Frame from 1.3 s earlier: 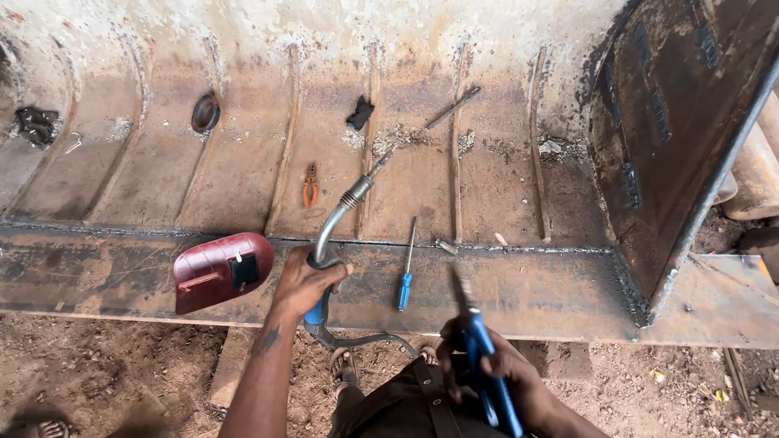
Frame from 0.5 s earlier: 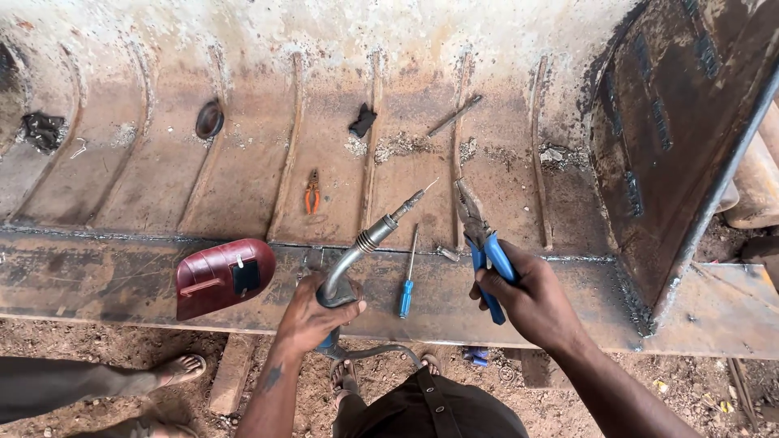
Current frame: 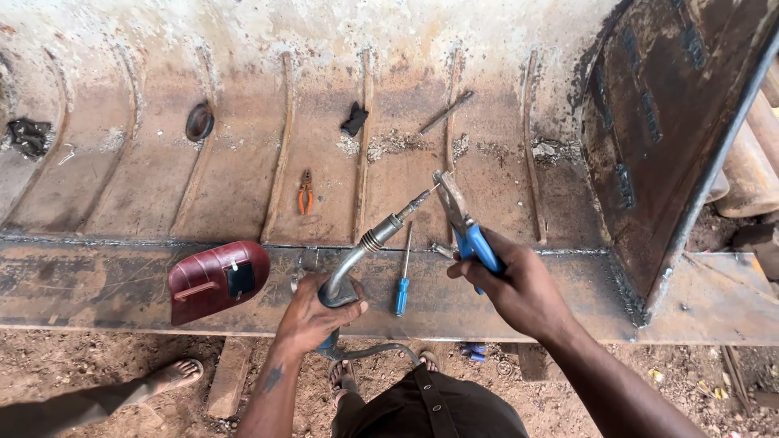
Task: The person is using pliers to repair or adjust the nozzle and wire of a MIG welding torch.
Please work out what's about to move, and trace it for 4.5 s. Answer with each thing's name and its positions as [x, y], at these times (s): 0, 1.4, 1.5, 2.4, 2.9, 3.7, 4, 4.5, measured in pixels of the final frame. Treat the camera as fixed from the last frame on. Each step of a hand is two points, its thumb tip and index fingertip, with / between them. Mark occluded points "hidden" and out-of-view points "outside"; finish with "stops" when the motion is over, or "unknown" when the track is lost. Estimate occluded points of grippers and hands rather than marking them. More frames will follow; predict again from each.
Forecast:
MIG welding torch: [342, 270] [359, 267] [358, 265] [367, 246] [371, 261] [366, 261] [372, 261] [373, 260]
blue-handled pliers: [467, 231] [472, 206] [479, 200] hidden hidden hidden hidden hidden
small metal contact tip: [421, 197] [439, 197] [440, 196] [456, 190] [466, 187] [459, 183] [468, 183] [463, 189]
left hand: [369, 307]/[360, 300] [374, 302]/[359, 297] [374, 300]/[358, 298] [395, 283]/[385, 278] [394, 299]/[378, 293] [395, 298]/[385, 288] stops
right hand: [469, 268]/[460, 252] [468, 243]/[474, 235] [474, 234]/[473, 222] [452, 250]/[445, 235] [472, 183]/[447, 138] [475, 186]/[462, 146] [470, 195]/[471, 193] [471, 188]/[475, 191]

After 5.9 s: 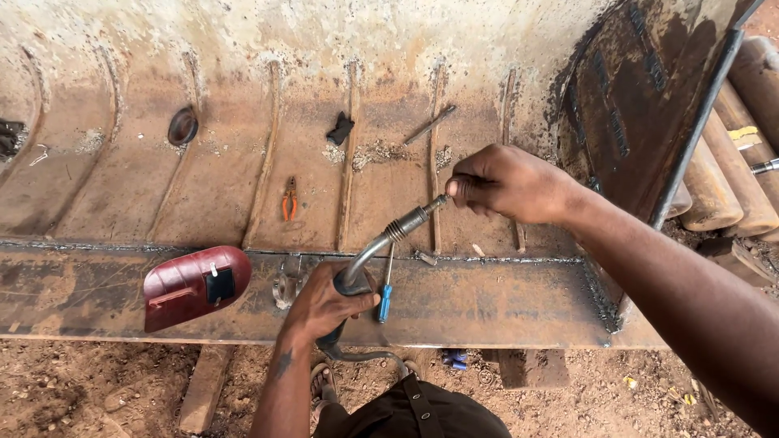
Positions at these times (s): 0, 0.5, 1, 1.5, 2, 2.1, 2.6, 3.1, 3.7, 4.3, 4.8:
MIG welding torch: [355, 263] [355, 250] [351, 247] [348, 248] [352, 252] [355, 253] [324, 255] [320, 258] [340, 263] [347, 261] [350, 259]
small metal contact tip: [444, 198] [444, 184] [443, 184] [442, 180] [449, 182] [453, 180] hidden hidden hidden [461, 178] [452, 188]
left hand: [380, 301]/[367, 295] [380, 287]/[368, 280] [371, 285]/[362, 278] [370, 288]/[361, 281] [373, 292]/[362, 283] [376, 292]/[361, 286] [347, 295]/[341, 296] [351, 300]/[343, 291] [365, 306]/[359, 301] [371, 304]/[361, 296] [376, 302]/[365, 292]
right hand: [451, 191]/[469, 210] [453, 174]/[468, 195] [451, 179]/[455, 196] [448, 189]/[455, 199] [459, 189]/[455, 191] [462, 184]/[458, 187] [565, 125]/[540, 124] [483, 348]/[490, 325] [525, 212]/[516, 206] [472, 170]/[460, 167] [455, 184]/[453, 180]

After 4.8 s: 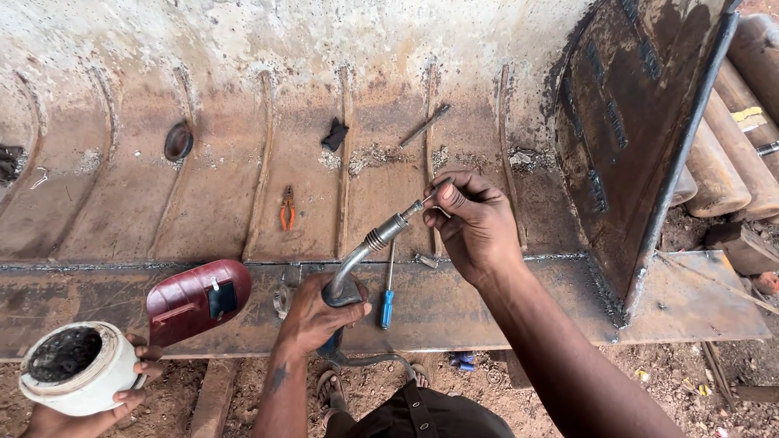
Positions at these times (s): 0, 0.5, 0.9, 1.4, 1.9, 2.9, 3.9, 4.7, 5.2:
small metal contact tip: [439, 191] [426, 189] [443, 173] [455, 170] [453, 170] [457, 169] [442, 181] [431, 176] [433, 177]
left hand: [372, 310]/[362, 300] [370, 309]/[361, 297] [365, 308]/[356, 298] [369, 308]/[358, 297] [373, 310]/[362, 300] [372, 307]/[362, 296] [384, 305]/[374, 297] [387, 296]/[376, 291] [389, 295]/[378, 292]
right hand: [443, 187]/[440, 183] [424, 189]/[425, 187] [455, 168]/[448, 171] [464, 168]/[449, 160] [464, 167]/[446, 158] [467, 169]/[452, 162] [457, 167]/[433, 172] [452, 158]/[431, 169] [454, 159]/[432, 171]

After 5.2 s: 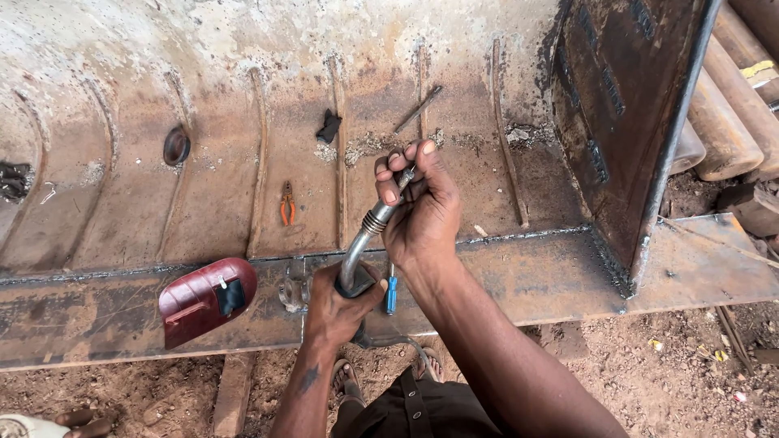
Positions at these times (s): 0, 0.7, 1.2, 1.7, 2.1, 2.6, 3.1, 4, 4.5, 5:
small metal contact tip: [415, 164] [426, 154] [422, 159] [426, 161] [420, 158] [443, 133] [430, 169] [432, 156] [432, 162] [425, 163]
right hand: [434, 144]/[413, 159] [445, 143]/[415, 135] [438, 151]/[413, 159] [445, 153]/[419, 165] [438, 150]/[415, 156] [459, 130]/[434, 140] [455, 146]/[432, 147] [452, 140]/[427, 159] [448, 146]/[425, 162] [441, 151]/[409, 166]

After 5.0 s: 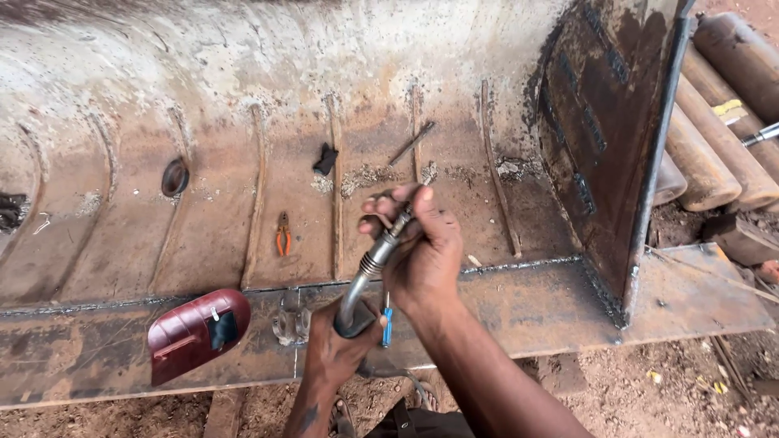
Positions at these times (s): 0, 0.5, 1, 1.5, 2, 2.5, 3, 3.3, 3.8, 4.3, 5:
MIG welding torch: [352, 296] [386, 286] [312, 282] [317, 285] [332, 301] [342, 299] [343, 298] [346, 297] [352, 292] stops
small metal contact tip: [416, 196] [472, 182] [499, 285] [469, 239] [449, 207] [453, 182] [450, 180] [433, 194] [435, 191] [437, 197] [443, 191]
left hand: [381, 319]/[374, 318] [401, 323]/[392, 320] [350, 310]/[346, 304] [356, 316]/[349, 311] [364, 333]/[358, 323] [371, 336]/[363, 324] [375, 331]/[365, 322] [375, 330]/[367, 319] [383, 325]/[372, 316] [384, 325]/[374, 320] [381, 329]/[373, 324]
right hand: [431, 185]/[401, 199] [480, 163]/[477, 172] [477, 274]/[480, 254] [486, 267]/[483, 294] [435, 220]/[444, 198] [462, 179]/[448, 174] [453, 183]/[443, 174] [433, 201]/[427, 195] [432, 196]/[424, 198] [434, 191]/[430, 200] [441, 187]/[441, 195]

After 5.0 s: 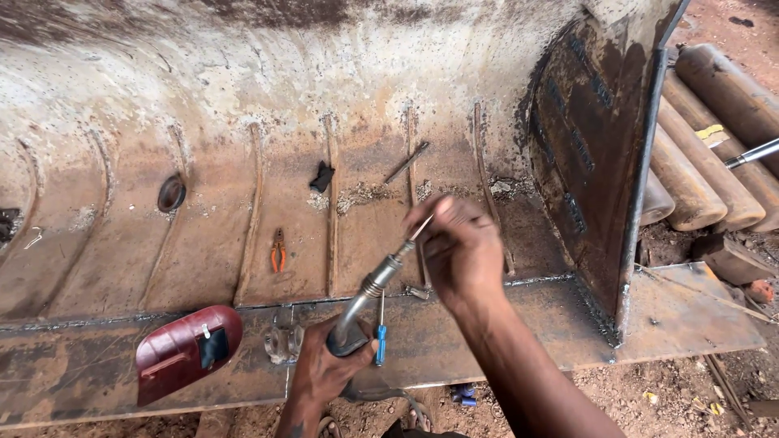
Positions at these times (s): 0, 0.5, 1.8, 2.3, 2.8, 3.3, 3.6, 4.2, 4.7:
small metal contact tip: [438, 209] [408, 235] [410, 231] [418, 230] [420, 230] [421, 229] [422, 225] [416, 227] [434, 227]
right hand: [436, 205]/[436, 212] [411, 226]/[410, 230] [417, 215]/[426, 220] [431, 212]/[423, 210] [440, 207]/[404, 221] [439, 202]/[409, 222] [442, 205]/[413, 221] [432, 206]/[405, 225] [462, 191]/[428, 209]

